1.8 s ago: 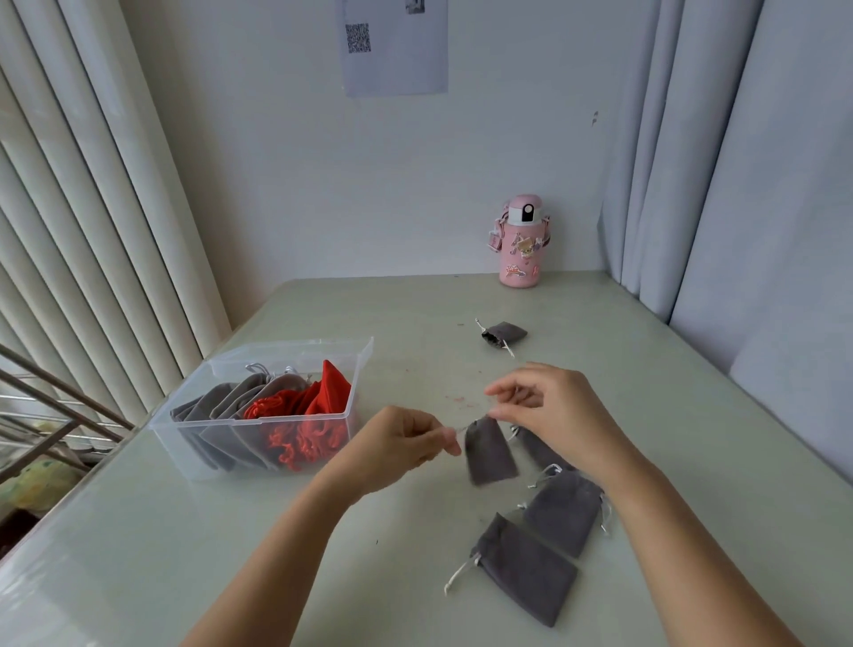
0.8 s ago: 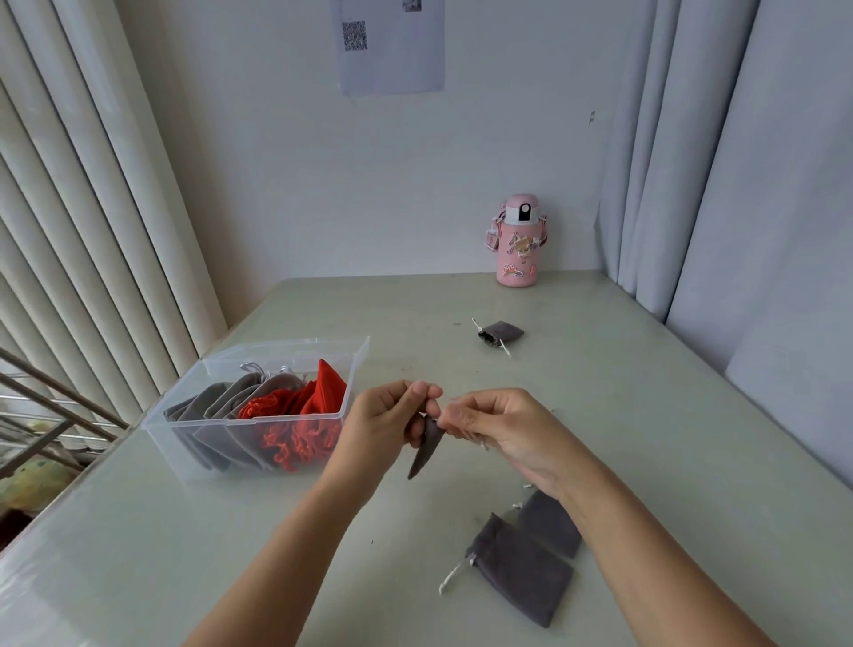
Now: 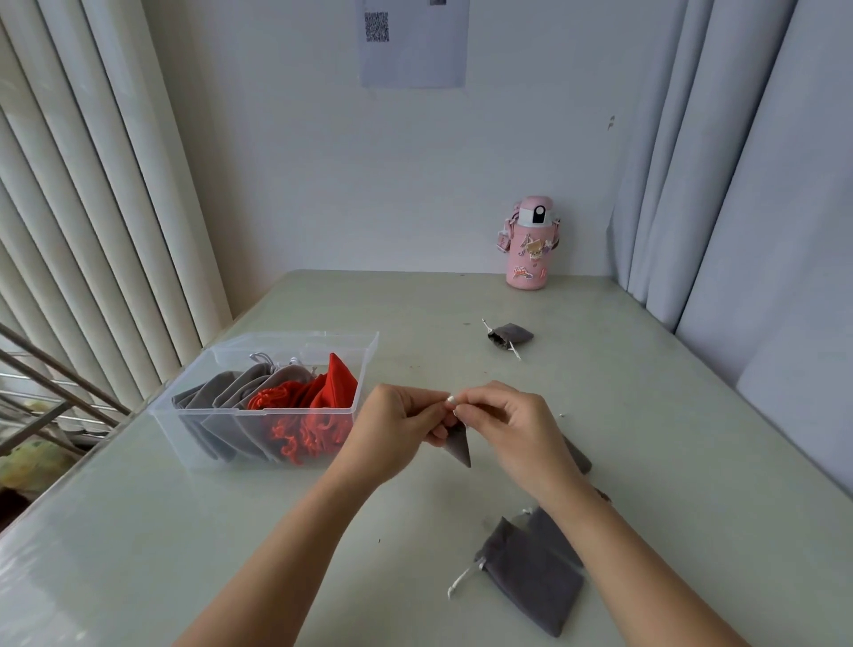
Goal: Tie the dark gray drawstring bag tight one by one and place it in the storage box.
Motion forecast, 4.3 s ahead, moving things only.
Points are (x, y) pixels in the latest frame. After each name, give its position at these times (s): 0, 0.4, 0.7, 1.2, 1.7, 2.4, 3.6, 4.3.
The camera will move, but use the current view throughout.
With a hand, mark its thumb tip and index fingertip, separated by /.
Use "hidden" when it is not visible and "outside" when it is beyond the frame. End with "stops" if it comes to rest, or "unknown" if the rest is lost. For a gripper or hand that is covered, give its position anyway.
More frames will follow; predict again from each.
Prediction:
small dark gray drawstring bag: (457, 443) (457, 437) (468, 427) (457, 416) (460, 426) (489, 441) (464, 428) (465, 433)
left hand: (443, 406)/(466, 403) (463, 403)/(474, 400) (467, 394)/(476, 394) (456, 383)/(473, 386) (458, 393)/(460, 412) (464, 385)/(469, 411) (459, 387)/(473, 401) (457, 388)/(470, 393)
right hand: (457, 409)/(448, 403) (469, 408)/(451, 402) (472, 396)/(454, 393) (460, 396)/(463, 376) (460, 413)/(468, 399) (465, 412)/(481, 406) (464, 400)/(459, 402) (463, 393)/(466, 405)

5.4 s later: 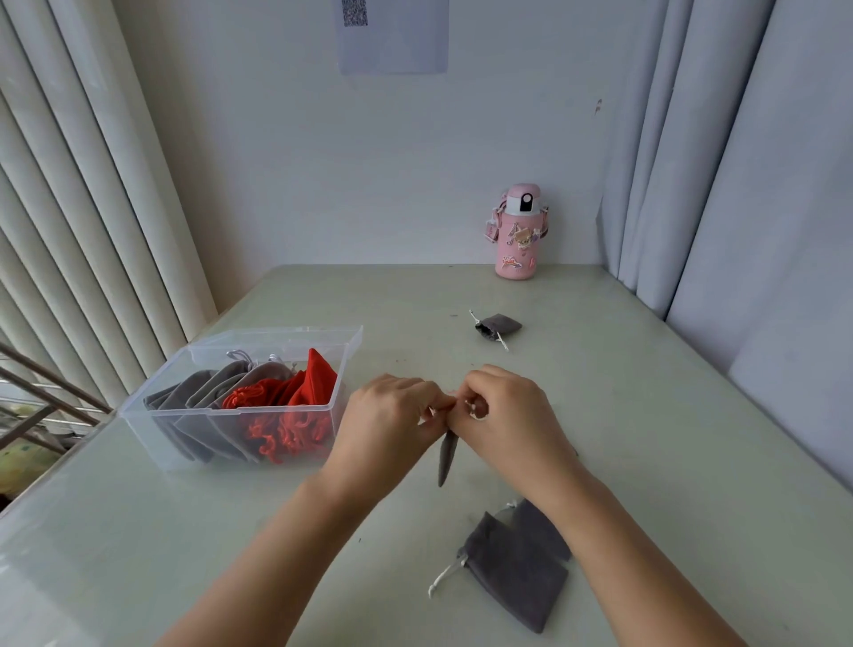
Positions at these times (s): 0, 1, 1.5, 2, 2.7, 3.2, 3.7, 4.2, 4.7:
small dark gray drawstring bag: (446, 455) (435, 425) (435, 429) (439, 426) (444, 426) (438, 418) (452, 405) (467, 404) (453, 398)
left hand: (453, 407)/(447, 414) (434, 380)/(435, 371) (434, 382)/(429, 375) (439, 376)/(435, 378) (439, 378)/(438, 386) (421, 364)/(433, 386) (417, 355)/(440, 377) (428, 363)/(449, 378) (441, 380)/(456, 383)
right hand: (451, 401)/(467, 415) (449, 380)/(446, 385) (451, 383)/(445, 385) (457, 379)/(454, 383) (457, 381)/(455, 385) (473, 379)/(479, 386) (482, 366)/(487, 377) (487, 368)/(492, 376) (479, 368)/(478, 365)

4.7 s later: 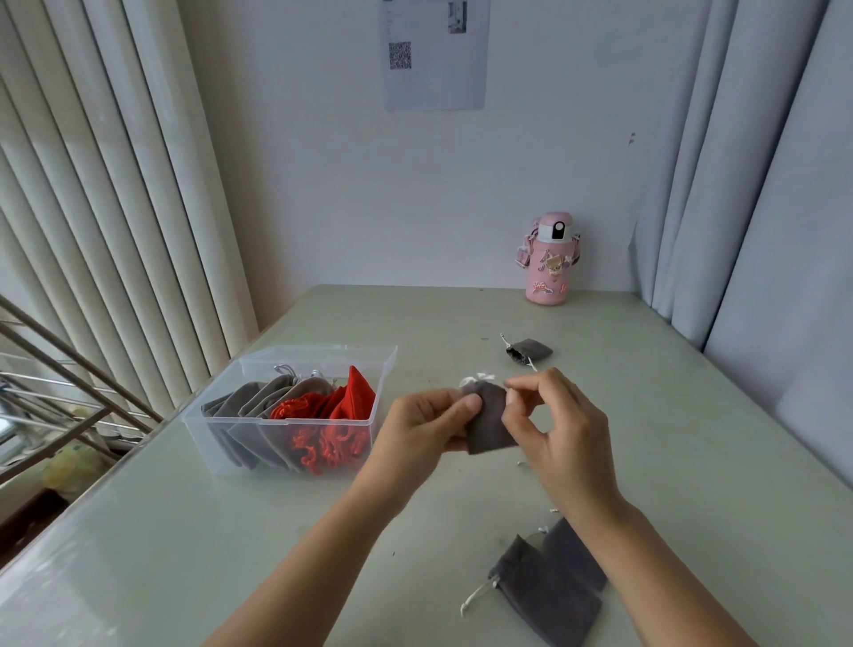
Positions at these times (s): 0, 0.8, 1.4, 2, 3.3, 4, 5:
small dark gray drawstring bag: (488, 419) (365, 384) (364, 404) hidden hidden hidden hidden
dark gray drawstring bag: (546, 594) (546, 594) (546, 594) (546, 594) (532, 429) (496, 406) (506, 452)
left hand: (477, 401)/(490, 404) (363, 371)/(362, 384) (347, 403)/(339, 401) (450, 389)/(431, 396) (486, 414)/(500, 397) (457, 375)/(446, 397) (488, 407)/(489, 417)
right hand: (514, 391)/(512, 388) (474, 437)/(472, 421) (478, 444)/(472, 427) (546, 446)/(562, 475) (516, 399)/(511, 396) (539, 375)/(530, 382) (491, 402)/(496, 407)

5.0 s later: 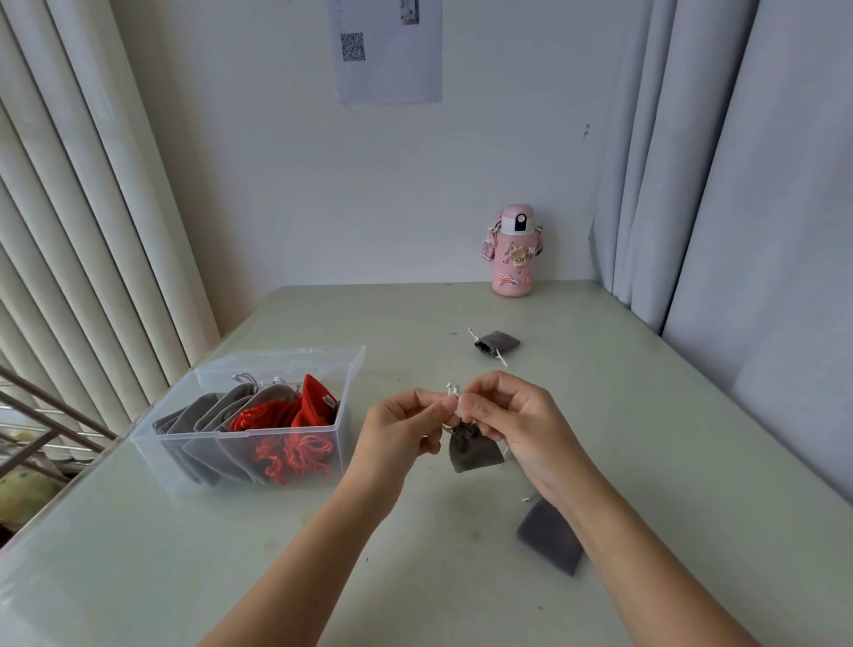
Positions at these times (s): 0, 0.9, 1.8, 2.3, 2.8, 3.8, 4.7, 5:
dark gray drawstring bag: (473, 448) (458, 444) (452, 463) (465, 430) (483, 402) (450, 439) (439, 434) (434, 415)
left hand: (455, 404)/(457, 413) (460, 403)/(466, 418) (438, 407)/(431, 414) (448, 403)/(436, 404) (452, 420)/(443, 435) (455, 408)/(451, 427) (425, 379)/(440, 395) (430, 399)/(451, 398)
right hand: (458, 399)/(463, 403) (455, 404)/(454, 412) (459, 401)/(442, 396) (477, 386)/(468, 398) (531, 369)/(513, 381) (471, 421)/(471, 415) (461, 396)/(460, 415) (464, 395)/(449, 388)

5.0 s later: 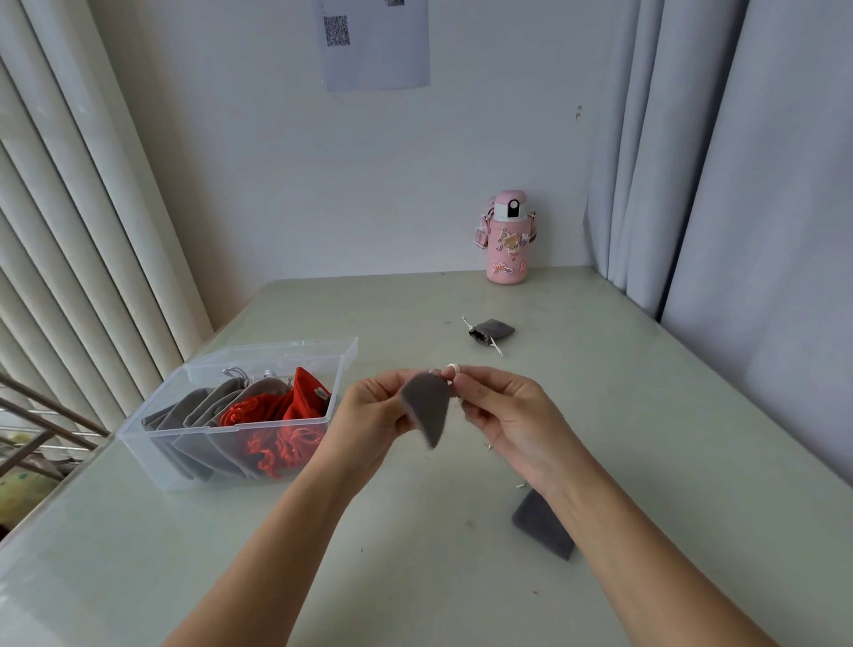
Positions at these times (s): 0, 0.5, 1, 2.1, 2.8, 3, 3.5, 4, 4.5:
dark gray drawstring bag: (426, 404) (430, 414) (444, 420) (449, 360) (452, 419) (459, 423) (457, 430) (467, 426) (471, 425)
left hand: (422, 388)/(444, 387) (407, 363)/(416, 376) (424, 370)/(438, 380) (434, 383)/(444, 374) (435, 382)/(446, 379) (440, 383)/(443, 385) (440, 382)/(437, 385) (440, 390)/(446, 384) (447, 388)/(449, 383)
right hand: (456, 383)/(440, 377) (456, 385)/(450, 391) (452, 384)/(438, 380) (443, 388)/(443, 377) (448, 382)/(444, 378) (447, 384)/(444, 373) (447, 386)/(442, 371) (452, 377)/(445, 377) (455, 375)/(436, 369)

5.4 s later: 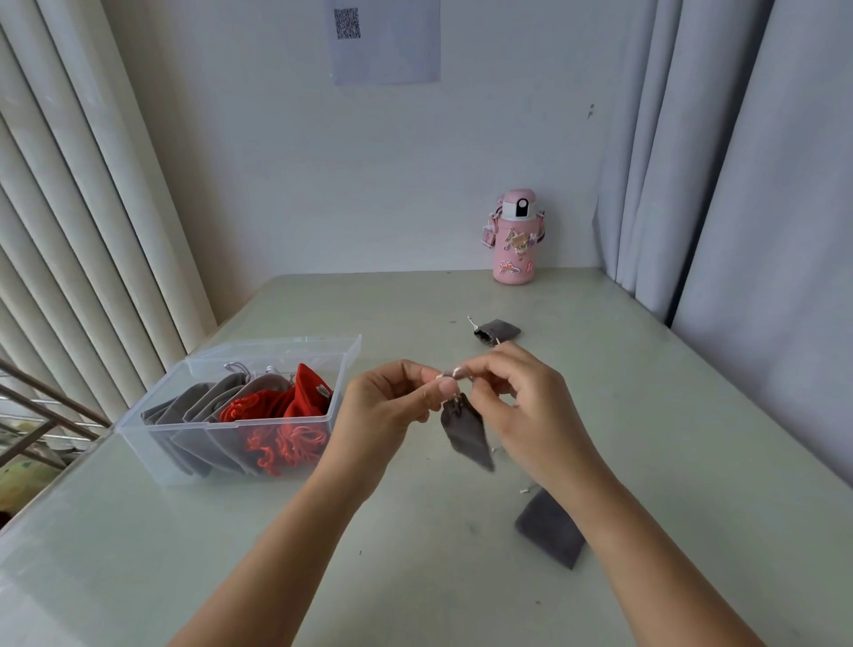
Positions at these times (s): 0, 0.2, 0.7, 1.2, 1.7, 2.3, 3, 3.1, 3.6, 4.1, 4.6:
dark gray drawstring bag: (467, 432) (467, 431) (473, 343) (447, 439) (453, 417) (460, 422) (438, 409) (436, 411) (438, 432) (450, 445) (436, 457)
left hand: (454, 385)/(446, 390) (447, 389)/(453, 402) (428, 380)/(430, 379) (440, 370)/(418, 381) (451, 381)/(450, 393) (446, 386)/(467, 393) (433, 374)/(430, 382) (435, 377)/(427, 384) (441, 379)/(443, 396) (444, 399)/(444, 406) (445, 421)/(448, 424)
right hand: (472, 378)/(453, 377) (495, 377)/(492, 394) (495, 393)/(498, 412) (477, 350)/(479, 394) (450, 384)/(451, 385) (448, 377)/(446, 369) (468, 372)/(457, 397) (457, 387)/(448, 412) (476, 384)/(455, 382) (445, 401)/(440, 394) (440, 419)/(436, 411)

